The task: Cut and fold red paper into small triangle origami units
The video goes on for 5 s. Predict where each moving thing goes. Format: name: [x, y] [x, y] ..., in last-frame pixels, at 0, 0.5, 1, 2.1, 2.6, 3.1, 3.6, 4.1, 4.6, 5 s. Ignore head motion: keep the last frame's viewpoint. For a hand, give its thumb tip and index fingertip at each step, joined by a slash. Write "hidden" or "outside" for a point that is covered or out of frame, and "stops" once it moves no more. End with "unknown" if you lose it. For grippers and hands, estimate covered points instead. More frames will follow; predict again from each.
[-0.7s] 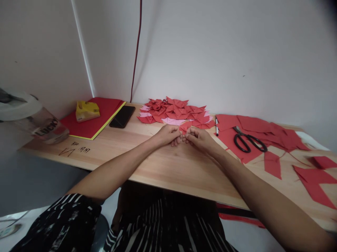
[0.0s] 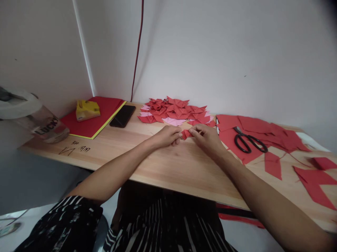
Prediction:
left hand: [182, 135]/[181, 141] [180, 131]/[180, 131] [180, 133]/[180, 129] [175, 122]/[174, 121] [184, 132]/[180, 128] [183, 129]/[178, 126] [185, 131]/[182, 126] [187, 131]/[184, 127] stops
right hand: [191, 130]/[193, 135] [193, 128]/[195, 134] [192, 129]/[194, 135] [191, 131]/[196, 138] [188, 129]/[191, 138] [186, 133]/[189, 129] [188, 131]/[189, 127] [189, 130]/[188, 129] [189, 129]/[189, 125] [189, 129]/[188, 127]

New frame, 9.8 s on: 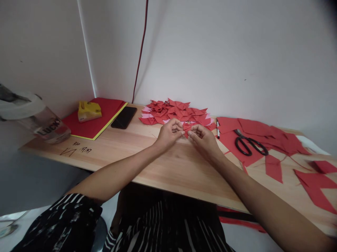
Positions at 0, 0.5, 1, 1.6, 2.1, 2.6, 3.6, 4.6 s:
left hand: [186, 133]/[181, 128] [185, 131]/[180, 127] [187, 132]/[180, 128] [188, 133]/[183, 130] [189, 133]/[183, 130] [189, 134]/[184, 140] [187, 135]/[184, 140] [186, 134]/[180, 139]
right hand: [189, 132]/[190, 133] [189, 132]/[192, 126] [190, 132]/[190, 131] [191, 132]/[193, 135] [191, 132]/[193, 135] [189, 133]/[192, 132] [187, 133]/[189, 142] [186, 133]/[189, 141]

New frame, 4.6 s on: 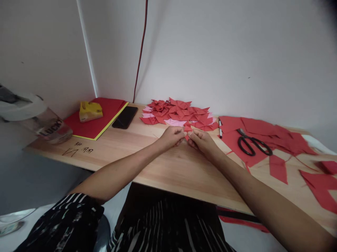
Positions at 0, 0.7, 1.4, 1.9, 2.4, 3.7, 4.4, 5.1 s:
left hand: [187, 134]/[182, 139] [185, 136]/[182, 141] [187, 138]/[183, 143] [184, 133]/[182, 138] [186, 136]/[186, 140] stops
right hand: [188, 134]/[190, 141] [188, 134]/[191, 142] [188, 137]/[190, 142] [190, 136]/[191, 128] [190, 134]/[192, 135] [190, 132]/[192, 131] [189, 132]/[191, 142] [189, 132]/[190, 142]

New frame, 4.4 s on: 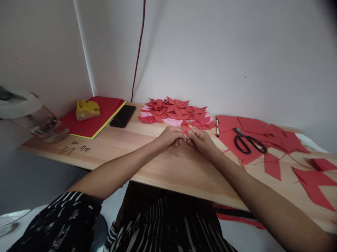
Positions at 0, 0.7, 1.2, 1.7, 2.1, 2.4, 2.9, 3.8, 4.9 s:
left hand: [186, 137]/[184, 140] [184, 136]/[183, 140] [183, 134]/[181, 138] [185, 133]/[181, 138] [183, 133]/[181, 138] [183, 134]/[180, 139] [183, 133]/[179, 138] [187, 131]/[179, 137] [187, 131]/[181, 133]
right hand: [187, 131]/[188, 140] [186, 130]/[188, 140] [187, 130]/[187, 139] [187, 133]/[188, 136] [187, 134]/[187, 137] [187, 134]/[187, 136] [186, 133]/[188, 138] [187, 134]/[190, 137] [189, 131]/[189, 130]

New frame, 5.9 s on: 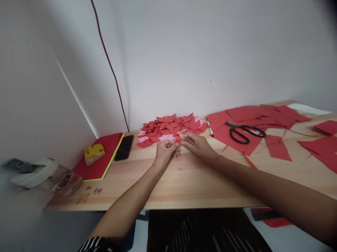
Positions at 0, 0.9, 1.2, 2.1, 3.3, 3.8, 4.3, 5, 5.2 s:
right hand: [182, 143]/[184, 143] [181, 144]/[183, 142] [182, 143]/[183, 144] [182, 143]/[181, 144] [182, 145]/[179, 148] [182, 142]/[183, 146] [184, 147]/[188, 148] stops

